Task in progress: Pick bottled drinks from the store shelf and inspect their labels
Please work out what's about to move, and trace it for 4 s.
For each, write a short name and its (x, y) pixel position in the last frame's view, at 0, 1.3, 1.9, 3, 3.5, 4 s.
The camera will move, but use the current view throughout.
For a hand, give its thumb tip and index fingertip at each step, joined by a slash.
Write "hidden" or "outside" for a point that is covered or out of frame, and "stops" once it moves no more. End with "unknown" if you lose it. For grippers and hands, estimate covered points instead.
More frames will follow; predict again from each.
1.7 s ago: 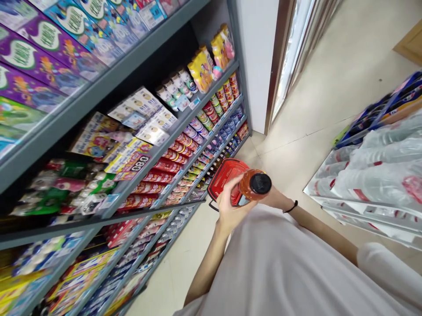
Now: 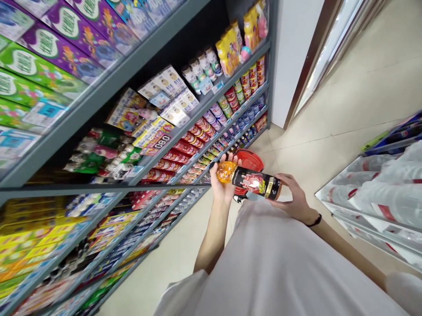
left hand: (216, 162)/(225, 157) (217, 165)/(224, 166) (216, 163)/(223, 164) (207, 163)/(220, 161) (209, 159)/(220, 157) (214, 154)/(229, 155)
right hand: (269, 198)/(275, 175) (271, 199)/(269, 178) (269, 201)/(268, 182) (269, 202)/(270, 181) (271, 189)/(264, 181) (273, 196)/(274, 175)

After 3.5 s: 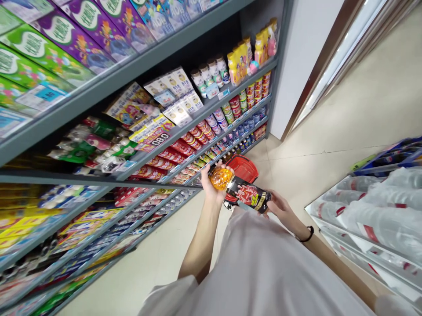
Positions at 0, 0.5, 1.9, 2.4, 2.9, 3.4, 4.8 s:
amber drink bottle with black label and cap: (238, 188) (247, 184) (179, 250) (162, 299) (177, 312) outside (201, 306)
left hand: (209, 164)/(219, 163) (214, 160)/(228, 162) unknown
right hand: (266, 201)/(260, 192) (267, 208)/(270, 187) (195, 290)/(193, 250) outside/(174, 300) outside/(189, 314) outside (218, 267)/(216, 268)

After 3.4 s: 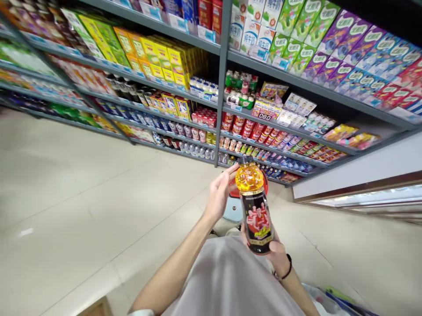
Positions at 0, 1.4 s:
left hand: (233, 175)/(240, 169) (267, 214)/(259, 182)
right hand: (270, 244)/(249, 221) (262, 199)/(255, 200)

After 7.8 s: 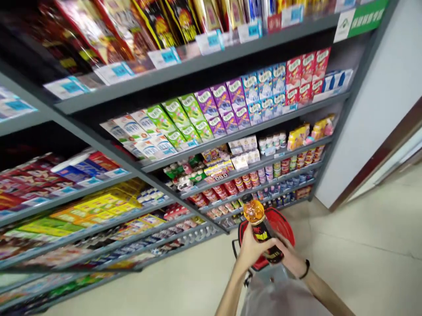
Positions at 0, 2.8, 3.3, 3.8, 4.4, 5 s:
amber drink bottle with black label and cap: (261, 230) (220, 314) (222, 296) (217, 278) (224, 276) (229, 279)
left hand: (273, 238)/(263, 220) outside/(207, 291) (205, 298)/(228, 281) outside outside outside

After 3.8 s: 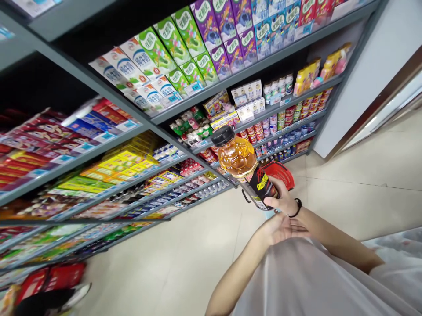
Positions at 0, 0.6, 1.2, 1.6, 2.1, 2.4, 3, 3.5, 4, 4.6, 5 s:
amber drink bottle with black label and cap: (248, 171) (254, 167) (259, 167) (258, 168) (258, 126) (260, 87) (257, 58) (246, 81) (245, 100) (247, 109) (246, 118)
left hand: (294, 208)/(308, 221) (289, 211)/(302, 220) (289, 212)/(299, 219) (296, 216)/(304, 225) (302, 206)/(305, 195) (303, 207)/(305, 186) (314, 200)/(311, 185) (302, 200)/(290, 182) (294, 203)/(280, 188) (299, 216)/(301, 206) (291, 214)/(290, 200)
right hand: (262, 199)/(252, 181) (270, 201)/(262, 181) (271, 202)/(265, 178) (271, 203)/(265, 179) (268, 175)/(262, 156) (270, 157)/(260, 139) (262, 142)/(254, 128) (258, 147)/(255, 138) (253, 148)/(252, 138) (260, 153)/(250, 144) (261, 159)/(248, 152)

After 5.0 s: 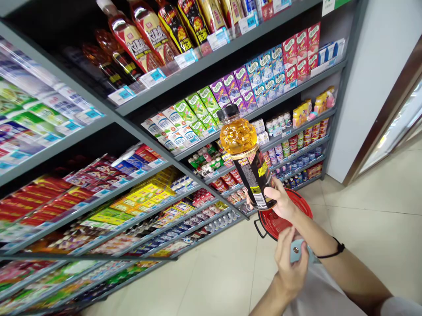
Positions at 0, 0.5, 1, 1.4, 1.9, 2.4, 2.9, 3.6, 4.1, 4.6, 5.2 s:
amber drink bottle with black label and cap: (247, 159) (251, 217) (245, 235) (224, 255) (206, 273) (219, 274) (228, 254) (280, 223) (289, 221) (275, 236) (243, 264)
left hand: (302, 246)/(297, 230) (234, 219)/(243, 199) (233, 231)/(218, 210) (211, 259)/(184, 237) (173, 286)/(179, 250) (208, 309)/(195, 274) (202, 253)/(205, 239) (246, 217)/(255, 207) (257, 217)/(263, 208) (239, 230)/(250, 220) (223, 260)/(227, 260)
right hand: (260, 191)/(251, 185) (275, 233)/(261, 238) (272, 250)/(259, 266) (257, 253)/(241, 289) (235, 294)/(235, 271) (235, 290)/(237, 255) (262, 267)/(257, 244) (322, 239)/(313, 215) (329, 223)/(316, 211) (307, 227)/(323, 272) (269, 261)/(280, 280)

